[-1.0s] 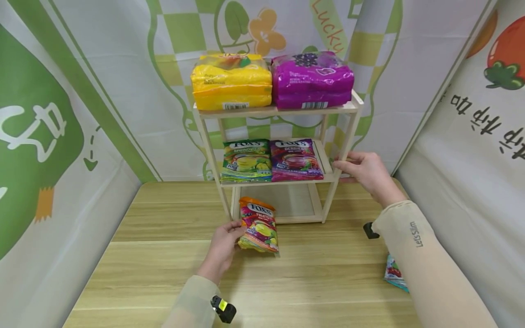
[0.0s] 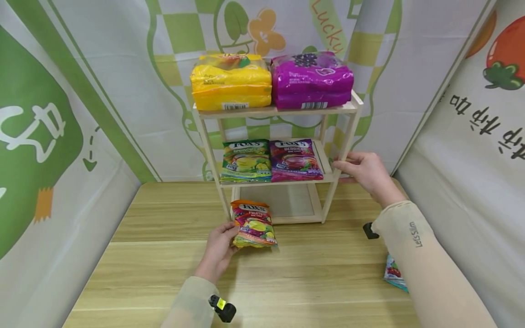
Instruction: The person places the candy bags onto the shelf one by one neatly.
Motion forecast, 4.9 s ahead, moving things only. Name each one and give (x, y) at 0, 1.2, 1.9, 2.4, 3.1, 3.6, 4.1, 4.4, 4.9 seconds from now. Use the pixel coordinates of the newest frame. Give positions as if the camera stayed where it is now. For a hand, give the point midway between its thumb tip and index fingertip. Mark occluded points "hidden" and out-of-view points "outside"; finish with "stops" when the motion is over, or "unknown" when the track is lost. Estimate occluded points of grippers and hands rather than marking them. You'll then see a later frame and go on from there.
left hand: (233, 223) (226, 226) (237, 237) (243, 242) (242, 240) (247, 236) (249, 232) (247, 230) (247, 228)

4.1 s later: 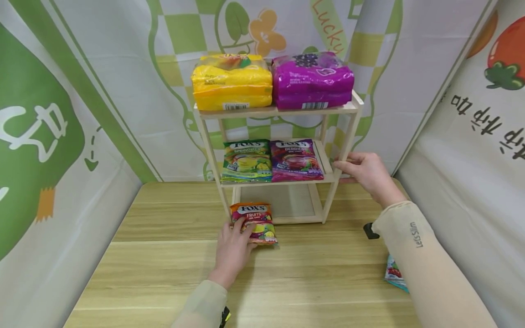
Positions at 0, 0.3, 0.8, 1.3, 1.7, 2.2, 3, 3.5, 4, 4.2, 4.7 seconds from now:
orange Fox's Fruits candy bag: (253, 224) (253, 221) (252, 217) (253, 214) (252, 210) (253, 207) (252, 204) stops
left hand: (250, 232) (248, 230) (248, 228) (247, 226) (248, 223) (248, 220) (248, 216) (247, 215) (254, 221) (255, 223) (254, 226)

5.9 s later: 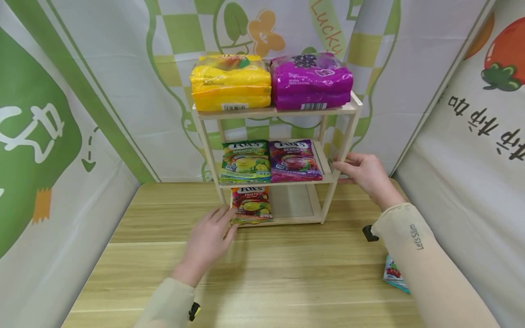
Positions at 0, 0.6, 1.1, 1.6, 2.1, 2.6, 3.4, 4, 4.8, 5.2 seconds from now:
left hand: (230, 215) (209, 186) (207, 161) (206, 155) stops
right hand: (325, 160) (326, 161) (328, 160) (347, 167) (366, 190) (380, 202) (392, 215) (396, 228) (405, 252) (407, 253)

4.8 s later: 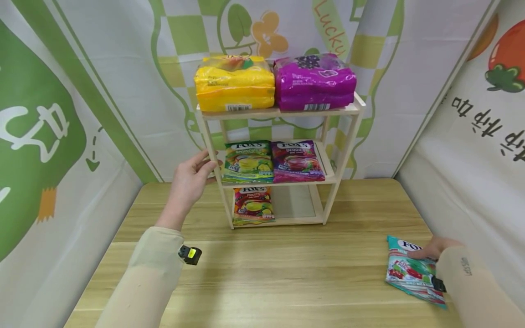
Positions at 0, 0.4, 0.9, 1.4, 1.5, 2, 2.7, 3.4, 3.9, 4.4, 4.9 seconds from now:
teal Fox's Mint Blossom candy bag: (413, 270) (413, 270) (414, 270) (411, 266) (410, 265) (409, 264) (398, 258) (390, 253) (383, 249) (373, 247) (362, 246)
right hand: (408, 253) (410, 255) (411, 255) (407, 250) (406, 248) (405, 248) (398, 244) (386, 236) (376, 232) (366, 228) (355, 226)

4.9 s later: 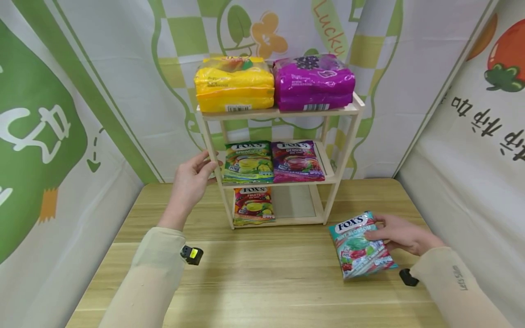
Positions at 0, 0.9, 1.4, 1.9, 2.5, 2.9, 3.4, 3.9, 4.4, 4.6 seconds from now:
teal Fox's Mint Blossom candy bag: (362, 245) (337, 241) (325, 236) (318, 235) (310, 239) (304, 235) (301, 232) (300, 230) (299, 229) (298, 226)
right hand: (356, 226) (334, 223) (325, 220) (319, 220) (309, 224) (306, 221) stops

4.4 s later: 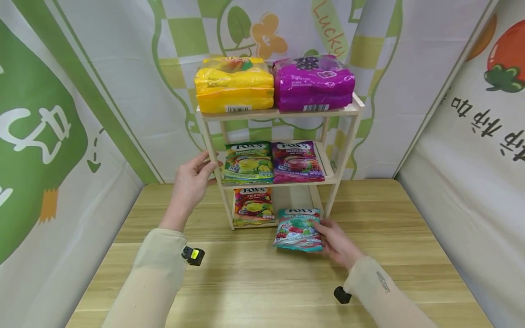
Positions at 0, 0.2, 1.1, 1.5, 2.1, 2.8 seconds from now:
teal Fox's Mint Blossom candy bag: (299, 230) (298, 226) (295, 220) (295, 216) (293, 209) hidden
right hand: (308, 219) (306, 220) (294, 231) (294, 226) (294, 218) unknown

